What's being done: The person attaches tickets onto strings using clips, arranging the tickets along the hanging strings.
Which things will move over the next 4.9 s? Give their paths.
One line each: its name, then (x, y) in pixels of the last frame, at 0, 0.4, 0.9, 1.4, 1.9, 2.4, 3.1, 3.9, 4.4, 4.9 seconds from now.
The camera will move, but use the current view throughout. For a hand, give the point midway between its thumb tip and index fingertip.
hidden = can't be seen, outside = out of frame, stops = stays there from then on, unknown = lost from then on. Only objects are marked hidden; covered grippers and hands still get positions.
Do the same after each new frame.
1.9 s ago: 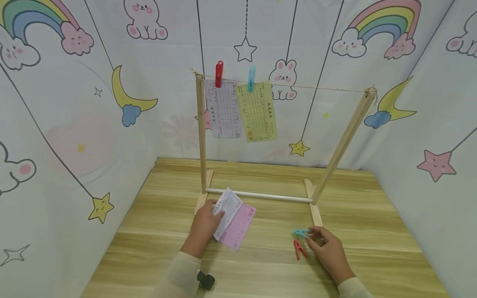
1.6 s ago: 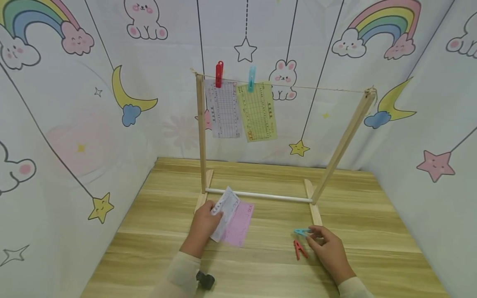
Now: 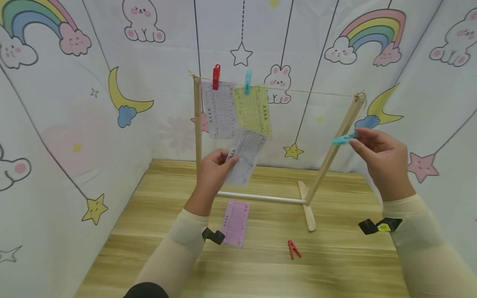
white paper ticket: (245, 156) (262, 136) (274, 122) (277, 123) (278, 122) (275, 122) stops
light blue clip: (344, 140) (339, 103) (305, 77) (284, 79) (282, 84) stops
left hand: (233, 158) (249, 139) (262, 125) (265, 127) (265, 126) (263, 124) (262, 124) (251, 134) (234, 162) (226, 195)
right hand: (345, 137) (342, 101) (307, 73) (284, 73) (280, 77) (279, 80) (279, 80) (287, 80) (310, 80) (359, 113)

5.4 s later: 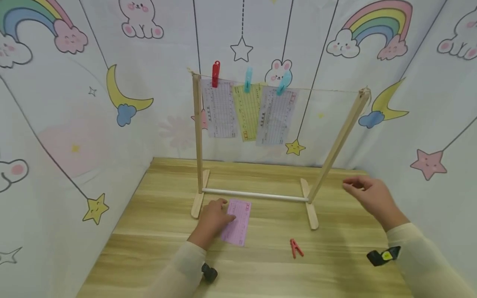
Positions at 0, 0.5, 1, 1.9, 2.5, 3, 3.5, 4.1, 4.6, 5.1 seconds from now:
pink paper ticket: (237, 222) (238, 223) (238, 221) (235, 210) (234, 207) (246, 195) (263, 169) (285, 139) (301, 127) (309, 123)
red clip: (296, 248) (295, 248) (297, 245) (298, 244) (297, 242) (309, 222) (338, 180) (369, 119) (345, 81) (323, 79)
left hand: (227, 209) (230, 215) (229, 214) (222, 207) (221, 200) (234, 198) (248, 172) (272, 143) (287, 135) (293, 133)
right hand: (336, 183) (297, 240) (292, 247) (296, 247) (296, 244) (307, 221) (337, 178) (370, 117) (344, 80) (322, 73)

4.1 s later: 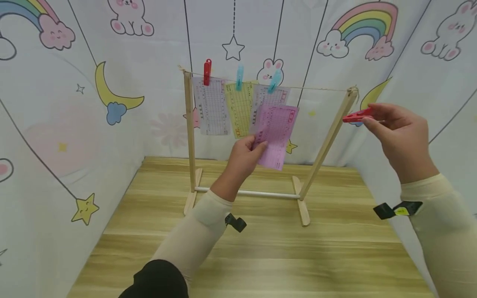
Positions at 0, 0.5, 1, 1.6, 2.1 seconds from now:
pink paper ticket: (275, 136) (290, 124) (298, 121) stops
red clip: (356, 117) (332, 80) (311, 78) (306, 84) (305, 84)
left hand: (264, 141) (279, 133) (284, 131) stops
right hand: (358, 115) (333, 79) (312, 73) (306, 76) (303, 81)

